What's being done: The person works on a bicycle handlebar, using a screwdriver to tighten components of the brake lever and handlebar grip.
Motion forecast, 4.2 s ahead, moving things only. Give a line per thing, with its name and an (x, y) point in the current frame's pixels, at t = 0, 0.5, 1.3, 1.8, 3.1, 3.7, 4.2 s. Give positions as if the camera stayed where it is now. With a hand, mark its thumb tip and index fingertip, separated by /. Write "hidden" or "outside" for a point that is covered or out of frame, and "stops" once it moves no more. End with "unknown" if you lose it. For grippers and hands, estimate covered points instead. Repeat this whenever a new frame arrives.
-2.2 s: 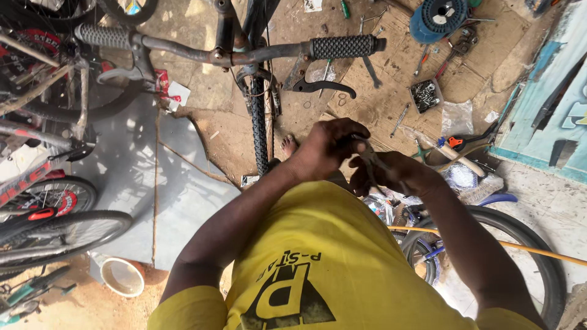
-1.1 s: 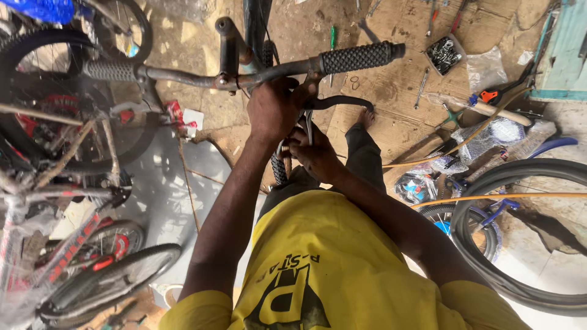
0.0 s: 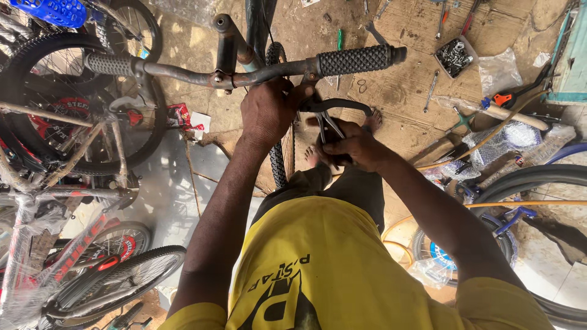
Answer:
metal pliers: (326, 124) (297, 125) (310, 124) (292, 126) (294, 122) (305, 120) (294, 120)
old bicycle with rusty handlebar: (249, 64) (254, 60) (251, 56) (255, 59) (255, 57) stops
left hand: (311, 90)/(290, 97) (311, 87)/(292, 87) (299, 84)/(297, 86) (304, 91)/(287, 95) (303, 88)/(300, 78) stops
right hand: (323, 149)/(308, 122) (271, 146)/(275, 108) (300, 150)/(299, 120) (268, 141)/(278, 123) (279, 146)/(277, 120) (296, 137)/(291, 114) (276, 142)/(277, 123)

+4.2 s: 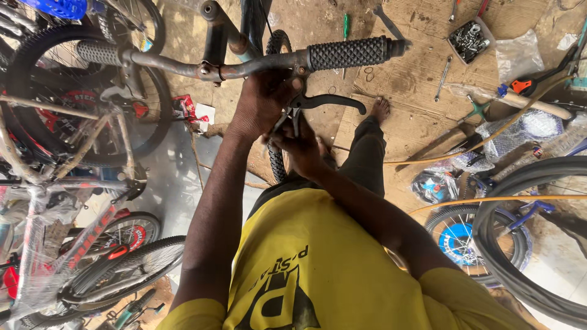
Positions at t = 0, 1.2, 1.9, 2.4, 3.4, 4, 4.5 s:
metal pliers: (292, 117) (303, 116) (307, 115) (337, 151) (405, 59) (415, 50) (412, 58)
old bicycle with rusty handlebar: (245, 51) (236, 53) (240, 58) (259, 51) (262, 53) (267, 49) (273, 41)
left hand: (299, 83)/(294, 73) (300, 81)/(288, 86) (294, 84)/(286, 76) (353, 120)/(338, 64) (326, 64)/(308, 59) (331, 60)/(311, 60) (328, 46)/(313, 47)
right hand: (274, 140)/(275, 121) (295, 134)/(289, 113) (307, 137)/(293, 123) (328, 154)/(325, 150) (382, 79)/(382, 78) (385, 62)/(393, 59) (394, 71)/(392, 69)

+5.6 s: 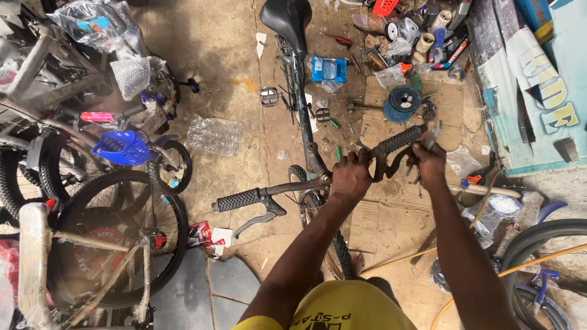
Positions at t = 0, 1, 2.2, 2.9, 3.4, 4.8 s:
metal pliers: (430, 142) (373, 264) (402, 222) (342, 246) (323, 249) hidden
old bicycle with rusty handlebar: (316, 165) (306, 172) (303, 180) (295, 183) stops
left hand: (366, 165)/(362, 156) (341, 170)/(338, 147) (350, 211)/(337, 171) (278, 245)/(253, 212) (287, 242)/(274, 218) (314, 216)/(299, 219)
right hand: (419, 148)/(419, 147) (364, 263)/(364, 265) (400, 225)/(398, 221) (342, 262)/(340, 260) (328, 270)/(321, 257) (297, 254)/(296, 247)

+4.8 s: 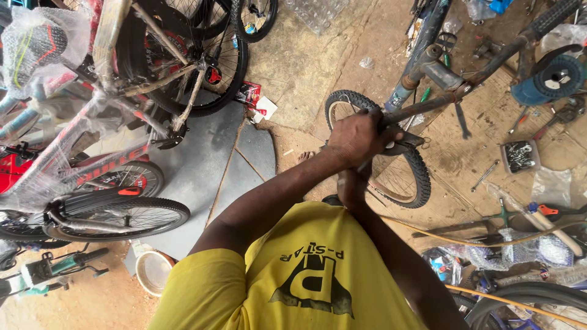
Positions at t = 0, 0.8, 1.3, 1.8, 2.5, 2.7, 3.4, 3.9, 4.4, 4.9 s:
metal pliers: hidden (364, 149) (360, 148) (355, 151) (343, 142) (359, 145) (364, 144) (402, 129) (388, 121) (399, 124)
old bicycle with rusty handlebar: (409, 82) (409, 88) (399, 85) (417, 90) (414, 86) (410, 88) (412, 89) (418, 86) (427, 87) (424, 89)
left hand: (401, 133)/(380, 125) (370, 116)/(366, 97) (357, 111)/(350, 93) (361, 117)/(351, 99) (354, 105)/(348, 106) (364, 110)/(354, 99) (375, 111)/(359, 98) (372, 111)/(377, 96) (366, 122)/(389, 116) (368, 124)/(388, 117)
right hand: (347, 156)/(350, 149) (357, 173)/(356, 150) (354, 169)/(347, 149) (352, 171)/(346, 153) (345, 165)/(344, 133) (352, 162)/(348, 149) (355, 164)/(353, 152) (374, 136)/(373, 128) (374, 127)/(365, 122) (382, 132)/(374, 122)

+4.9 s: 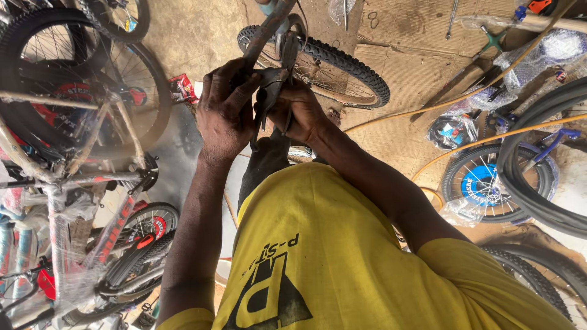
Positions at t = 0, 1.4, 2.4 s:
metal pliers: (288, 62) (421, 32) (538, 7)
old bicycle with rusty handlebar: (273, 15) outside outside
left hand: (251, 92)/(260, 74) (270, 47)/(250, 23) outside
right hand: (277, 82)/(263, 78) (401, 41)/(407, 33) (446, 29)/(451, 35)

